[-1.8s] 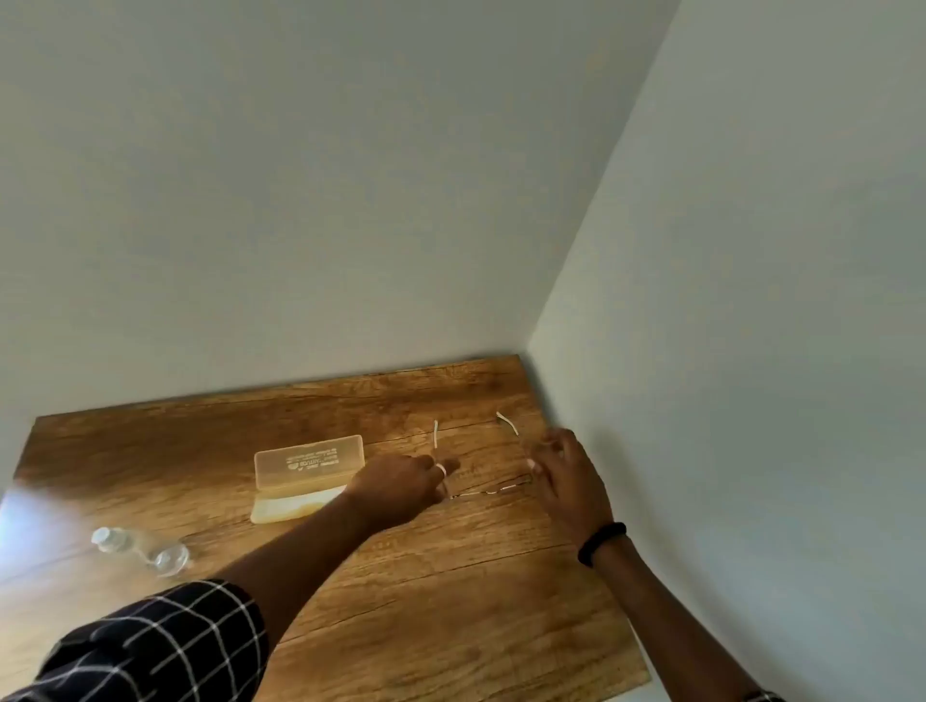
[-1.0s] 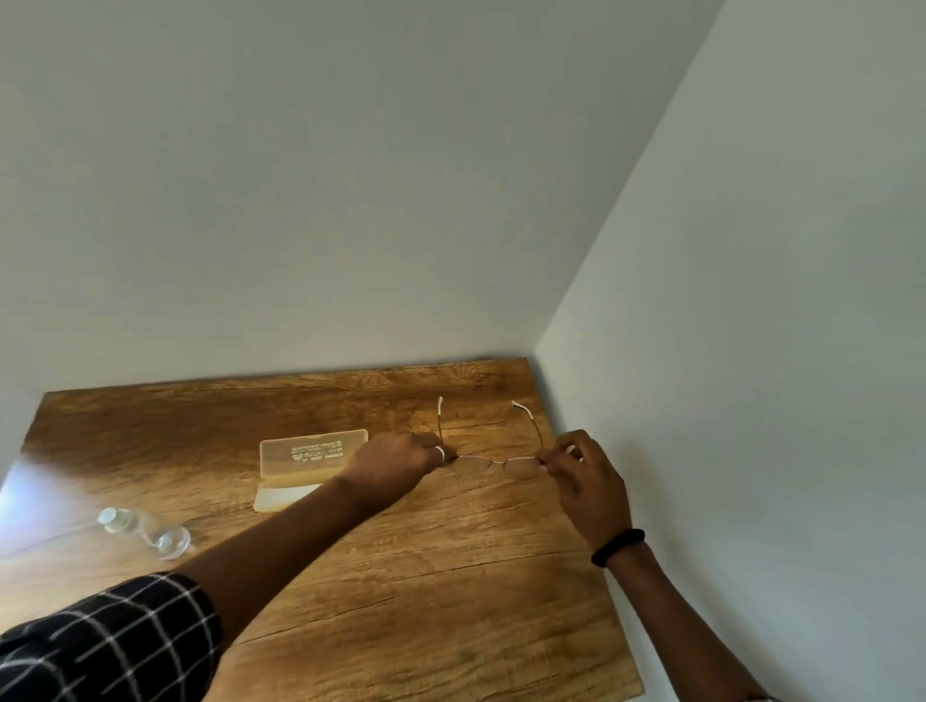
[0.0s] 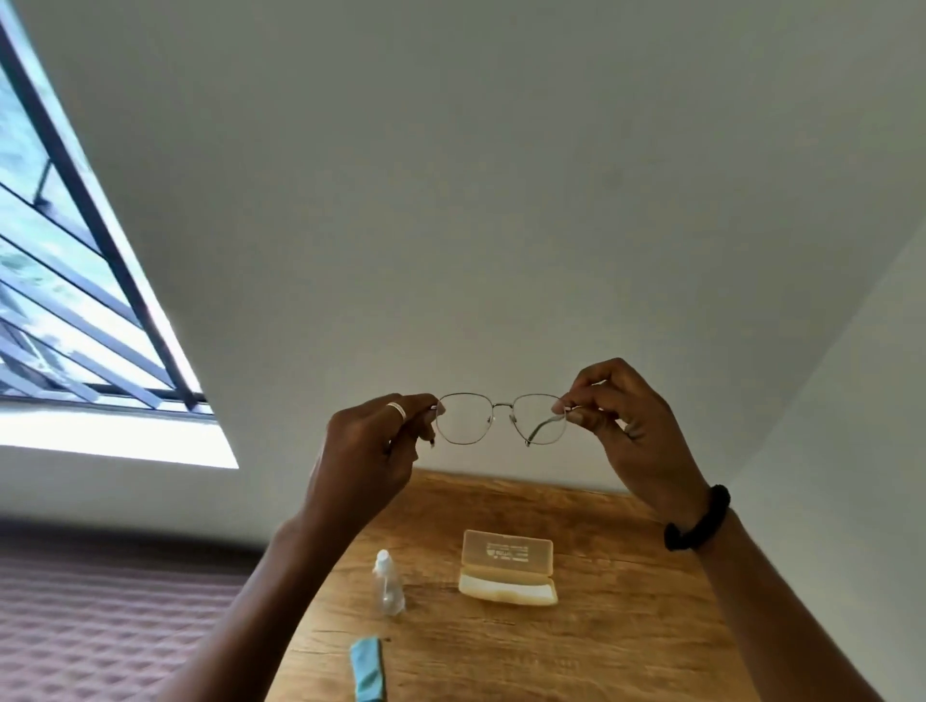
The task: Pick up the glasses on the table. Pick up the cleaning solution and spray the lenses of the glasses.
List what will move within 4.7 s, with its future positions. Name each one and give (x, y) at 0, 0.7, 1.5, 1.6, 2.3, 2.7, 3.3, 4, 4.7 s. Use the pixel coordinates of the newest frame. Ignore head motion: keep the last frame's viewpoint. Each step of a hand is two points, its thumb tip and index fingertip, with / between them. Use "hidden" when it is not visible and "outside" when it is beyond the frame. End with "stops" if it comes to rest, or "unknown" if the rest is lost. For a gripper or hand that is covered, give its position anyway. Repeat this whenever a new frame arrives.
thin metal-framed glasses: (502, 414) (402, 442) (357, 447) (359, 445) (419, 435) (476, 422) (525, 419) (530, 425) (527, 430)
clear spray bottle with white nozzle: (388, 585) (388, 585) (373, 580) (374, 579) (427, 530) (468, 507) (523, 497) (609, 541) (616, 551)
left hand: (418, 418)/(435, 403) (302, 469)/(320, 436) (274, 458)/(285, 439) (277, 452)/(288, 436) (337, 450)/(351, 424) (398, 440)/(415, 410) (445, 435)/(464, 407) (442, 446)/(463, 411) (438, 454)/(460, 414)
right hand: (568, 411)/(553, 404) (480, 479)/(492, 433) (365, 590)/(372, 547) (365, 587)/(373, 547) (393, 528)/(414, 462) (432, 509)/(445, 438) (486, 500)/(501, 434) (581, 487)/(586, 412) (585, 518)/(599, 422)

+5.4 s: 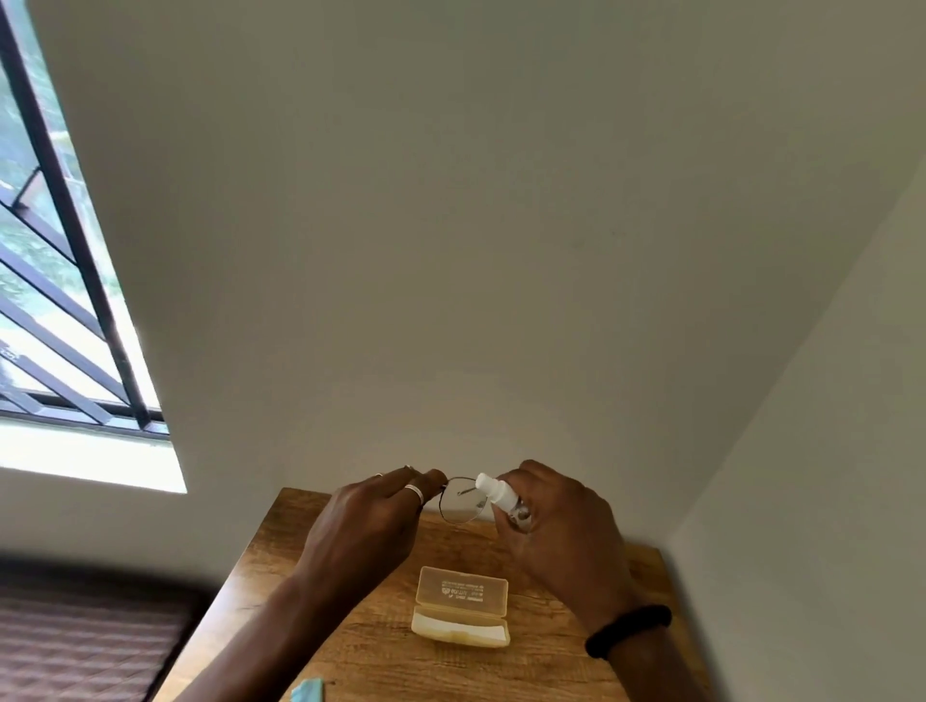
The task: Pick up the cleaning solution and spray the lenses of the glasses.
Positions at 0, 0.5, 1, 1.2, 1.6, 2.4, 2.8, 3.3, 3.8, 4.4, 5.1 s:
thin metal-framed glasses: (475, 498) (503, 487) (504, 512) (502, 486) (441, 415) (466, 435) (469, 437) (464, 434) (471, 436) (468, 438) (385, 449)
clear spray bottle with white nozzle: (511, 505) (555, 519) (537, 555) (533, 561) (490, 574) (438, 541) (450, 543) (508, 548) (514, 549) (509, 544) (374, 581)
left hand: (415, 512)/(440, 475) (457, 558)/(461, 551) (463, 548)/(477, 542) (434, 506)/(441, 492) (366, 419)/(373, 398) (393, 434)/(397, 422) (398, 436)/(402, 421) (392, 431)/(399, 417) (404, 436)/(408, 420) (398, 434)/(403, 421) (309, 452)/(314, 446)
right hand: (483, 516)/(492, 488) (508, 496)/(513, 491) (506, 517)/(506, 515) (504, 505)/(519, 488) (453, 576)/(483, 508) (393, 513)/(437, 436) (409, 505)/(450, 445) (468, 520)/(516, 458) (477, 504)/(520, 456) (475, 503)/(519, 451) (357, 584)/(363, 542)

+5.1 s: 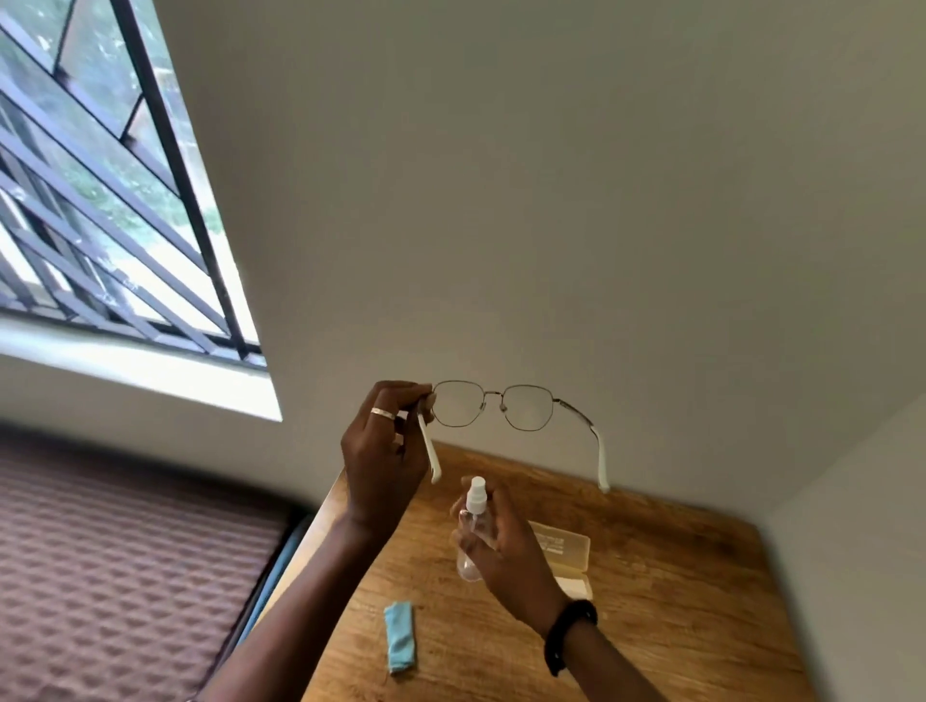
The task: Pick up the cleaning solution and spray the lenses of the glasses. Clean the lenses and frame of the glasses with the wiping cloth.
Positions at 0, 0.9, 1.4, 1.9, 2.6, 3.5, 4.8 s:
thin metal-framed glasses: (493, 402) (428, 413) (435, 409) (434, 412) (489, 412) (639, 399) (614, 398)
clear spray bottle with white nozzle: (475, 530) (430, 518) (436, 526) stops
light blue wiping cloth: (399, 637) (399, 637) (399, 637) (399, 637) (446, 576) (595, 421) (580, 439)
left hand: (415, 399)/(421, 393) (355, 411)/(353, 406) (360, 404)/(361, 401) (357, 407)/(358, 403) (412, 402)/(410, 400) (563, 397)/(566, 387) (525, 388)/(533, 378)
right hand: (457, 530)/(462, 490) (426, 529)/(423, 493) (434, 542)/(428, 489) (412, 614)/(405, 601) (449, 579)/(451, 568) (603, 425)/(610, 408) (599, 446)/(605, 427)

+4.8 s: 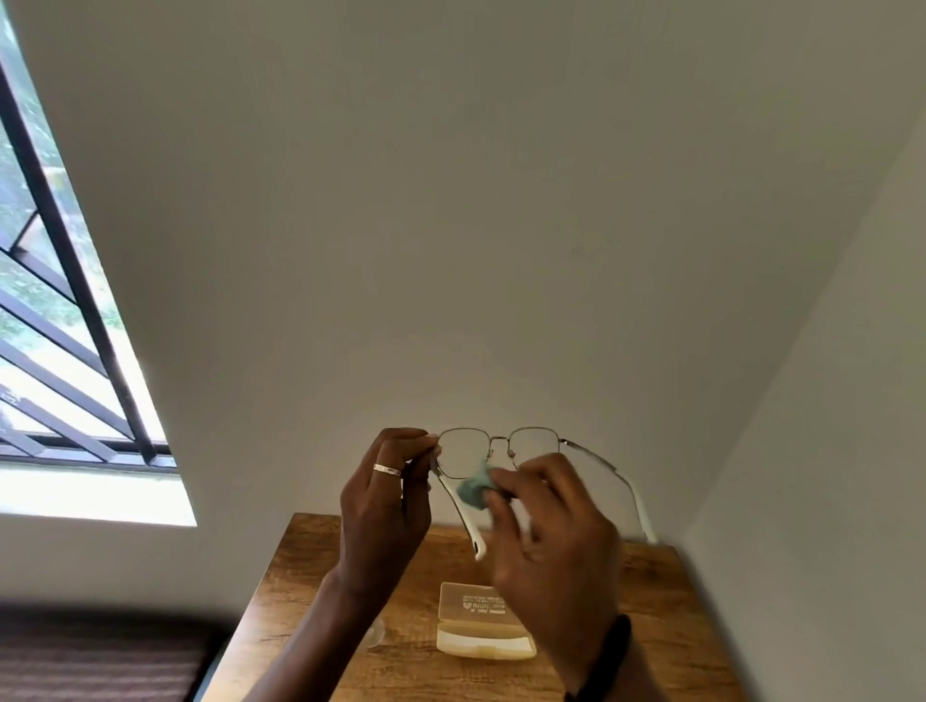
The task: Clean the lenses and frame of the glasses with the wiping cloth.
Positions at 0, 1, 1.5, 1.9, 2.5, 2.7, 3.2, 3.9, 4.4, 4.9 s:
thin metal-framed glasses: (499, 447) (516, 496) (524, 478) (519, 479) (510, 487) (511, 479) (493, 474) (523, 513) (514, 528) (502, 503)
light blue wiping cloth: (476, 489) (543, 505) (554, 474) (570, 483) (543, 500) (560, 481) (537, 521) (503, 538) (567, 509) (634, 490)
left hand: (424, 450)/(429, 440) (446, 490)/(449, 480) (454, 491)/(454, 481) (447, 488)/(448, 481) (436, 489)/(439, 480) (434, 486)/(437, 475) (443, 500)/(439, 493) (504, 563)/(497, 553) (510, 601)/(515, 576) (493, 568)/(499, 551)
right hand: (490, 492)/(492, 474) (552, 527)/(554, 488) (554, 496)/(567, 460) (578, 496)/(585, 469) (555, 515)/(556, 480) (567, 496)/(574, 468) (551, 530)/(554, 500) (496, 546)/(501, 523) (574, 520)/(563, 500) (652, 504)/(632, 486)

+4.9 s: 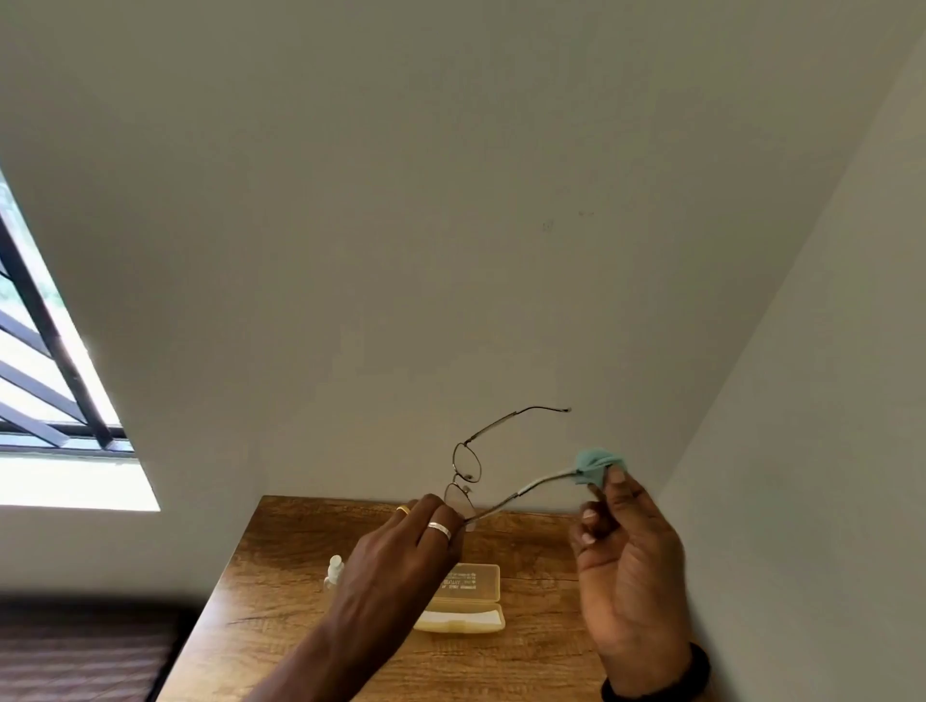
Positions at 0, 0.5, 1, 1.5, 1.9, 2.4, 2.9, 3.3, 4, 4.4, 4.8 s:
thin metal-framed glasses: (466, 482) (467, 490) (462, 496) (454, 487) (467, 493) (438, 506) (450, 506) (446, 494) (470, 500) (465, 528) (470, 536)
light blue wiping cloth: (596, 466) (476, 514) (493, 553) (627, 537) (537, 442) (497, 475) (548, 521) (575, 557) (514, 469) (524, 456) (558, 445)
left hand: (455, 547)/(461, 530) (436, 554)/(449, 532) (433, 561)/(443, 542) (424, 547)/(426, 529) (429, 553)/(437, 536) (400, 552)/(398, 547) (402, 539)/(400, 531) (394, 527)/(392, 517) (433, 553)/(428, 544) (439, 606)/(435, 599) (446, 625)/(442, 617)
right hand: (613, 480)/(595, 462) (463, 502)/(463, 479) (484, 573)/(489, 551) (632, 562)/(637, 553) (536, 432)/(542, 435) (495, 466)/(508, 469) (539, 507)/(569, 525) (562, 554)/(592, 585) (510, 481)/(516, 470) (522, 465)/(532, 458) (561, 454)/(569, 448)

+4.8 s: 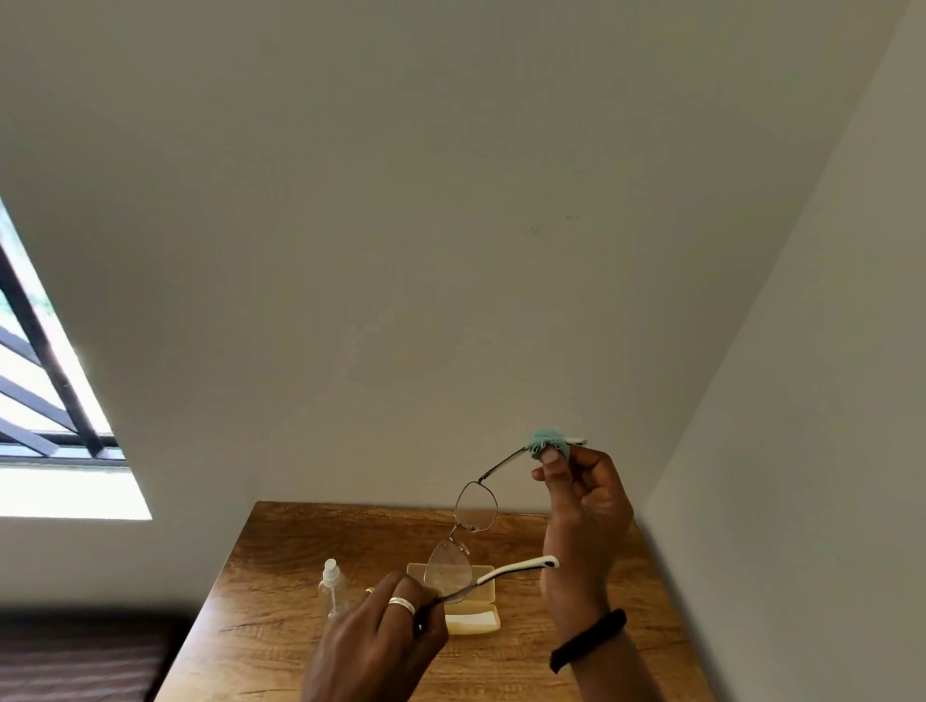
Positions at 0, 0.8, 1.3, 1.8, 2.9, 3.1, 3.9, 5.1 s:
thin metal-framed glasses: (463, 534) (459, 517) (471, 523) (477, 516) (471, 499) (469, 504) (472, 496) (465, 502)
light blue wiping cloth: (548, 443) (450, 543) (462, 547) (538, 472) (499, 494) (443, 494) (428, 524) (427, 534)
left hand: (440, 622)/(436, 615) (446, 560)/(438, 562) (462, 584)/(453, 563) (424, 558)/(420, 512) (403, 510)/(405, 494) (419, 515)/(419, 498) (407, 505)/(410, 494) (396, 510)/(398, 494)
right hand: (551, 452)/(559, 446) (452, 552)/(454, 538) (458, 545)/(455, 536) (546, 483)/(524, 470) (501, 501)/(505, 482) (442, 506)/(446, 478) (424, 550)/(428, 525) (420, 557)/(424, 533)

